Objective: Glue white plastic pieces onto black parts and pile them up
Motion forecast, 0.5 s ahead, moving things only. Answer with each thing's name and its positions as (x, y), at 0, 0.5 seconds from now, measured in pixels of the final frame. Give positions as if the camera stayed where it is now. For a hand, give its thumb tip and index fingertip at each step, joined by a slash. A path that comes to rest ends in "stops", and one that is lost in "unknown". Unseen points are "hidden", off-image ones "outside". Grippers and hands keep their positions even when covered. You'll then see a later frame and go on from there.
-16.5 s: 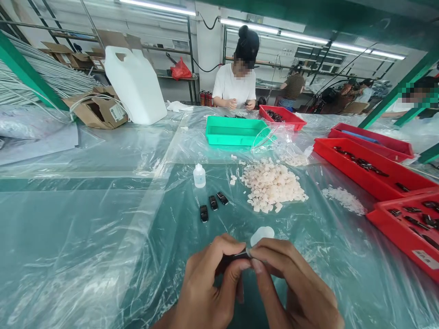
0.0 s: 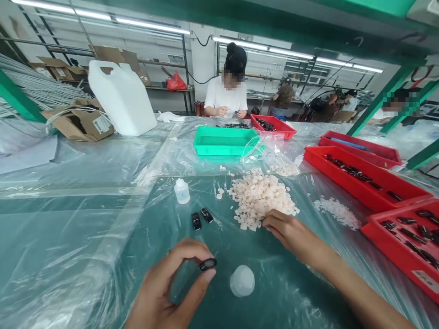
black plastic part: (208, 264) (183, 285)
left hand: (209, 263)/(213, 266) (194, 279)/(203, 277)
right hand: (270, 225)/(264, 233) (210, 281)/(193, 283)

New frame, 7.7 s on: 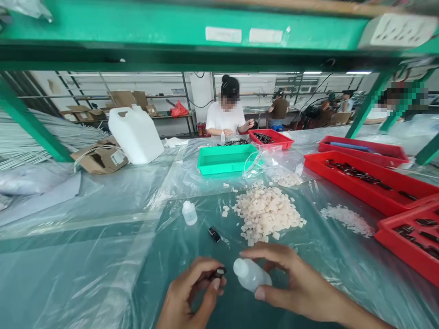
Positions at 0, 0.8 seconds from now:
black plastic part: (218, 272) (223, 284)
translucent glue bottle: (252, 275) (263, 280)
left hand: (221, 273)/(226, 274) (220, 284)/(232, 274)
right hand: (256, 298)/(242, 261) (269, 290)/(251, 267)

